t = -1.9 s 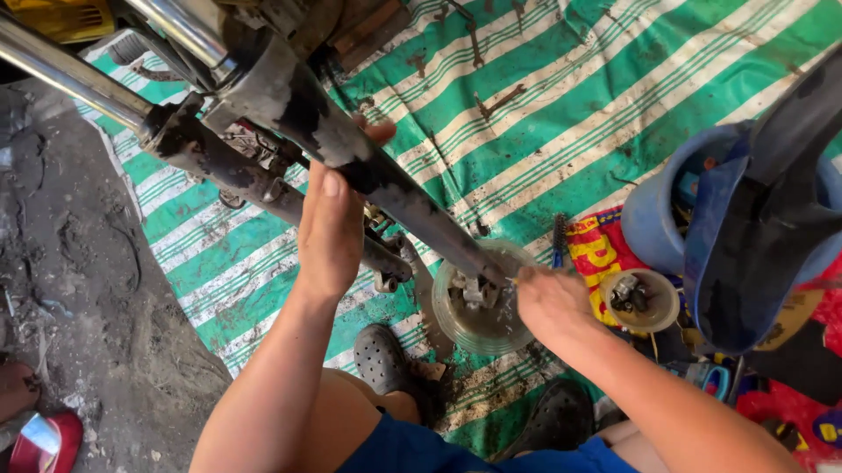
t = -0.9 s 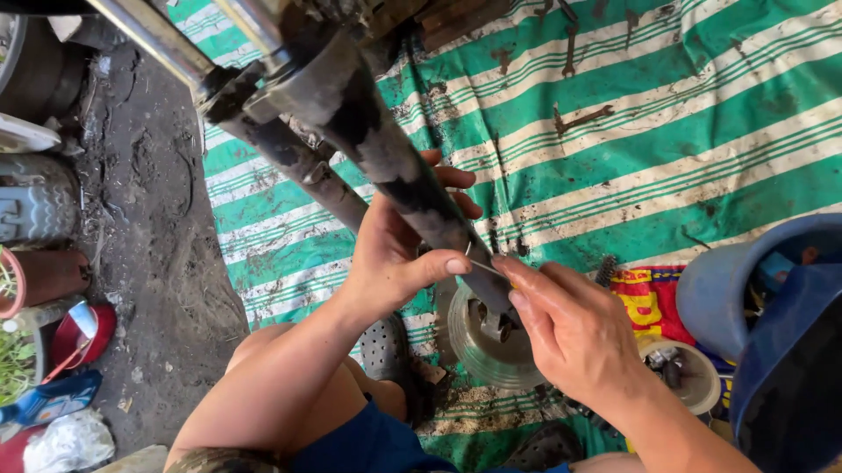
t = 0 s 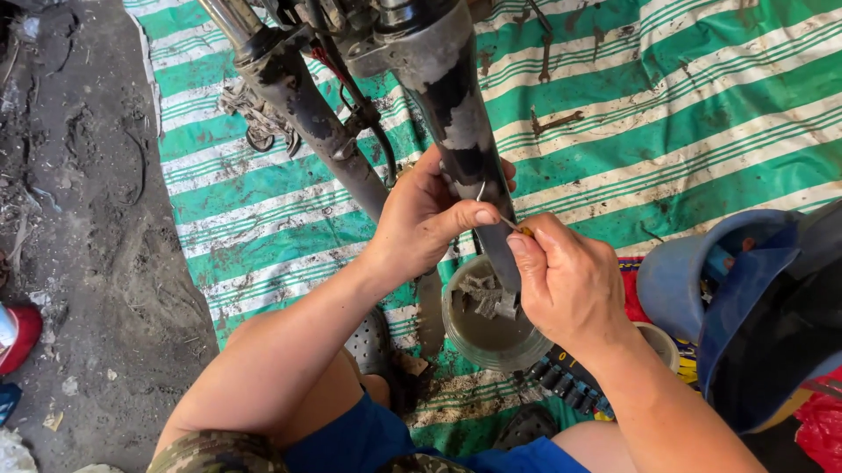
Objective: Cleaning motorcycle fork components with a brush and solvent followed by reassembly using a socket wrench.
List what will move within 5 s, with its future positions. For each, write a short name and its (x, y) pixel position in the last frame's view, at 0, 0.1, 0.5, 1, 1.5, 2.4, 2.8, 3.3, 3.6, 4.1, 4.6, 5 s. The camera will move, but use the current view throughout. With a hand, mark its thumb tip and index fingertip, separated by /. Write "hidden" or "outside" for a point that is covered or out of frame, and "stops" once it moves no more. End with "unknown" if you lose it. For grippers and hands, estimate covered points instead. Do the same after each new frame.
fork leg with peeling black paint: (463, 138) (462, 138) (461, 132) (461, 139) (464, 137) (405, 116) (389, 124) (392, 127) (390, 124) (398, 125) (397, 128) (402, 114)
yellow-handled metal scraper: (516, 227) (515, 228) (512, 228) (512, 231) (525, 208) (511, 242) (506, 244) (503, 245) (502, 241) (505, 230) stops
left hand: (492, 220)/(489, 158) (494, 217)/(490, 159) (499, 213)/(488, 162) (503, 223)/(488, 166) (509, 211)/(488, 171) (533, 245)/(511, 230) (527, 237)/(504, 203) (523, 237)/(503, 201) (516, 232)/(496, 203) (519, 228)/(495, 204) (513, 226)/(490, 207) (522, 226)/(496, 207)
right hand: (518, 239)/(521, 240) (516, 238)/(520, 241) (520, 233)/(515, 247) (512, 234)/(514, 249) (528, 215)/(523, 236) (531, 230)/(531, 269) (516, 241)/(516, 261) (514, 240)/(517, 261) (512, 238)/(511, 258) (519, 216)/(521, 257) stops

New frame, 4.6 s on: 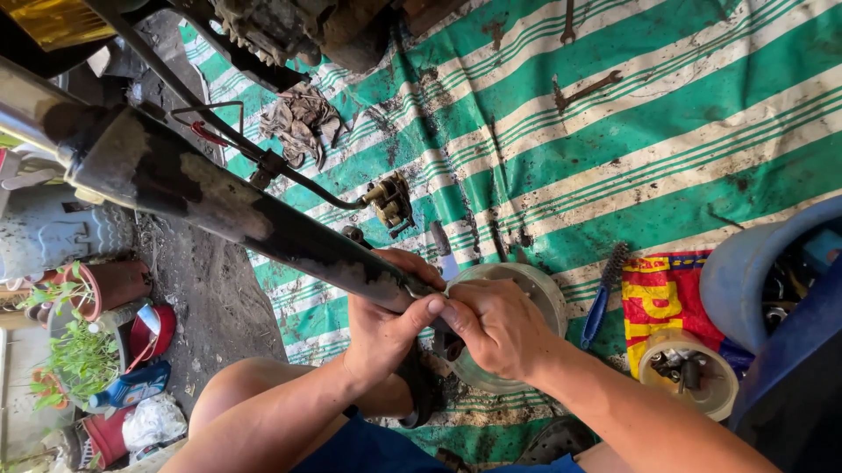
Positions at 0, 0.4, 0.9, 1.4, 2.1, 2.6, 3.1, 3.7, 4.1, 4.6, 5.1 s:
fork leg with peeling black paint: (266, 226) (258, 216) (239, 229) (253, 226) (260, 234) (255, 238) (260, 227) (262, 232) (270, 230) (269, 230) (262, 229)
yellow-handled metal scraper: (432, 296) (432, 298) (475, 310) (464, 306) (468, 308) (460, 306) (454, 294) (458, 296) (451, 298) (461, 296) (466, 295)
left hand: (441, 296)/(415, 272) (445, 300)/(419, 273) (450, 338)/(438, 289) (471, 324)/(456, 290) (469, 322)/(454, 279) (471, 327)/(452, 253) (469, 325)/(447, 245) (471, 331)/(442, 239) stops
right hand: (443, 281)/(466, 327) (442, 288)/(470, 328) (481, 310)/(501, 334) (470, 309)/(493, 329) (478, 308)/(501, 323) (476, 301)/(497, 310) (469, 296)/(483, 304) (466, 296)/(496, 318) (465, 298)/(488, 314) (474, 296)/(497, 315) (466, 299)/(494, 322)

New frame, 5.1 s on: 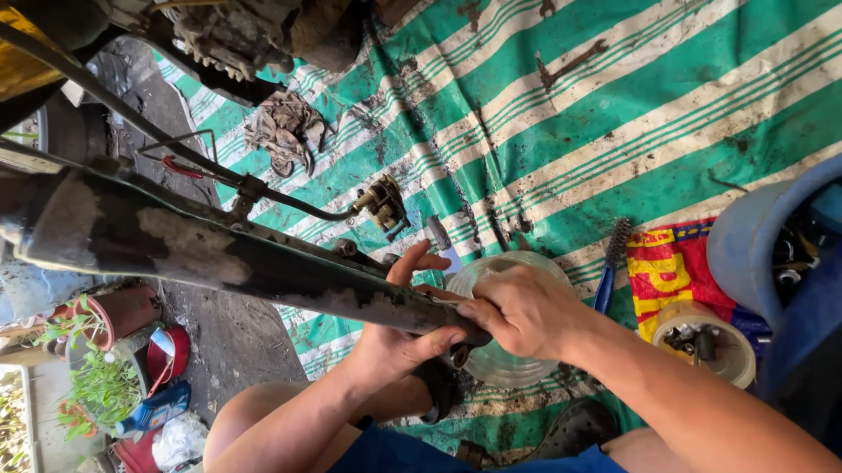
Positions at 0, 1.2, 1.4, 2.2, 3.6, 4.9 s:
fork leg with peeling black paint: (239, 260) (298, 268) (303, 266) (317, 264) (311, 264) (240, 284)
yellow-handled metal scraper: (454, 302) (415, 298) (417, 292) (426, 290) (286, 324) (205, 340)
left hand: (459, 339)/(425, 244) (467, 350)/(437, 247) (471, 341)/(438, 246) (435, 303)/(399, 278) (355, 315)/(285, 241) (224, 323)/(223, 283)
right hand: (454, 306)/(485, 326) (424, 298)/(465, 316) (427, 298)/(470, 315) (423, 284)/(471, 293) (313, 347)/(264, 310) (251, 367)/(200, 336)

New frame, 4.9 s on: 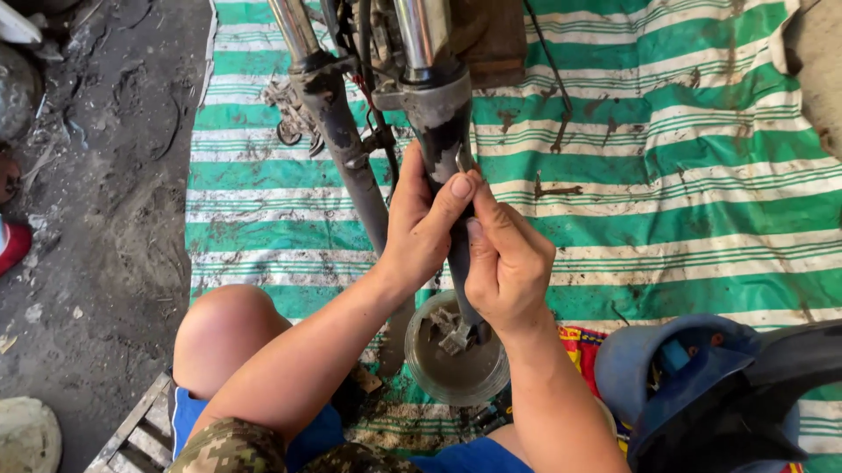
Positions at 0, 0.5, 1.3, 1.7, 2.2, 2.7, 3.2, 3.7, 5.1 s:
fork leg with peeling black paint: (450, 171) (447, 176) (458, 200) (459, 201) (475, 200) (464, 210) (470, 212) (490, 224) (534, 214)
grey fork leg with brake hose: (353, 160) (353, 160) (353, 160) (353, 160) (353, 160) (353, 160) (353, 160) (353, 160) (387, 180)
yellow-handled metal scraper: (467, 181) (463, 182) (506, 231) (658, 311) (476, 276) (463, 265) (475, 290) (522, 366) hidden
left hand: (471, 182)/(468, 160) (469, 175)/(463, 163) (442, 187)/(449, 166) (350, 190)/(403, 197) (467, 258)/(455, 193) (479, 252)/(480, 196) (485, 261)/(484, 203) (463, 296)/(501, 242) (399, 202)/(377, 203)
right hand: (478, 217)/(472, 177) (473, 214)/(466, 177) (504, 237)/(507, 195) (674, 306)/(715, 295) (482, 300)/(480, 265) (467, 303)/(466, 269) (476, 306)/(476, 275) (520, 375)/(524, 342) (511, 342)/(560, 320)

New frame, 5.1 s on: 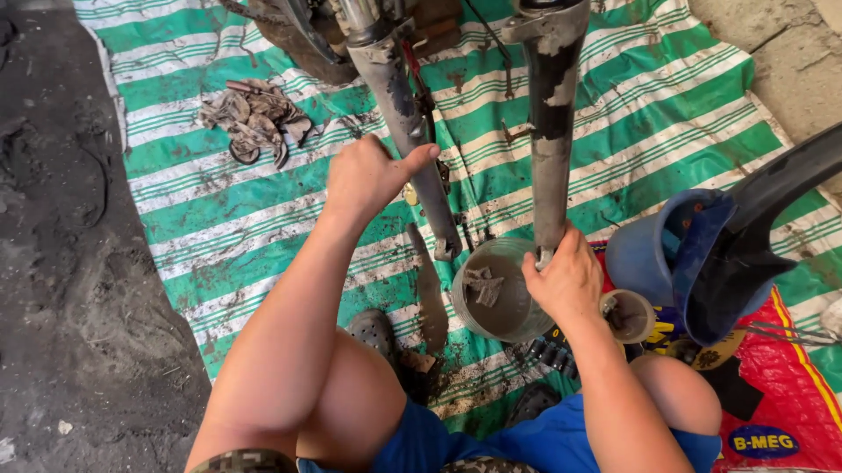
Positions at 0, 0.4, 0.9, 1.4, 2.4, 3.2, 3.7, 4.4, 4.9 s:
fork leg with peeling black paint: (551, 131) (568, 109) (540, 84) (519, 66) (483, 84) stops
grey fork leg with brake hose: (410, 138) (426, 144) (481, 130) (494, 116) (585, 165) (611, 200) (631, 209) (615, 203) (610, 211)
yellow-handled metal scraper: hidden hidden hidden hidden (619, 178) (608, 192) (608, 157) (602, 151) (594, 171)
left hand: (433, 153)/(393, 168) (451, 183)/(427, 162) (491, 189)/(468, 164) (489, 150)/(480, 149) (550, 241)/(534, 232) (540, 274)/(553, 267) (554, 275)/(558, 269) (548, 268)/(553, 264) (548, 271)/(552, 262)
right hand: (528, 258)/(564, 223) (547, 237)/(572, 211) (541, 203)/(547, 180) (569, 194)/(579, 190) (631, 169)/(635, 161) (609, 198)/(608, 183) (613, 172)/(600, 157) (602, 172)/(600, 150) (598, 186)/(586, 166)

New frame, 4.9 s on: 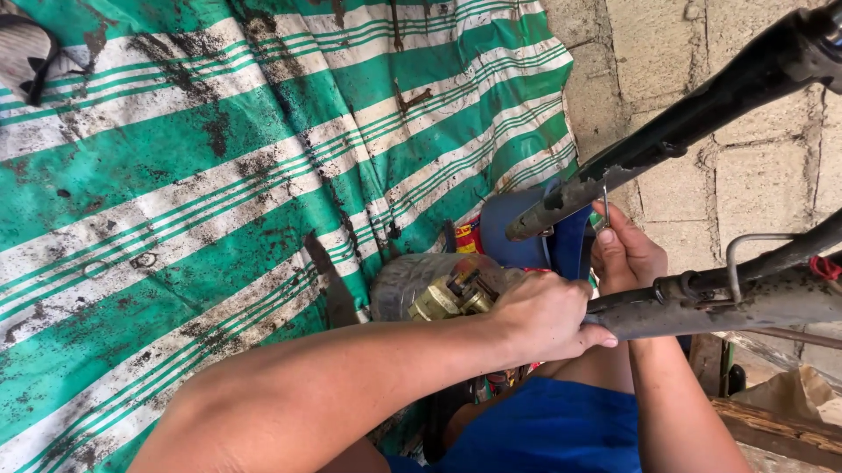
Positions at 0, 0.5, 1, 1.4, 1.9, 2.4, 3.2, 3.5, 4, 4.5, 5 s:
grey fork leg with brake hose: (717, 309) (706, 308) (703, 296) (702, 297) (689, 287) (680, 298) (677, 294) (670, 280) (661, 282) (667, 289) (676, 210)
yellow-handled metal scraper: (606, 213) (595, 206) (562, 208) (570, 209) (571, 217) (569, 214) (547, 222) (533, 219) (526, 227) (525, 234) hidden
left hand: (606, 342)/(577, 314) (601, 339)/(572, 312) (600, 335)/(569, 311) (597, 331)/(568, 311) (596, 324)/(565, 303) (599, 328)/(563, 309) (600, 325)/(552, 309) (596, 309)/(549, 282) (598, 313)/(549, 295) (595, 314)/(553, 293) (597, 290)/(553, 230)
right hand: (607, 229)/(597, 204) (591, 224)/(578, 212) (576, 220)/(559, 223) (577, 218)/(560, 220) (570, 230)/(557, 231) (567, 232)/(557, 229) (548, 244)/(538, 243) (535, 243)/(527, 243) (534, 250)/(529, 249) (534, 252)/(529, 244) (528, 263)/(528, 256)

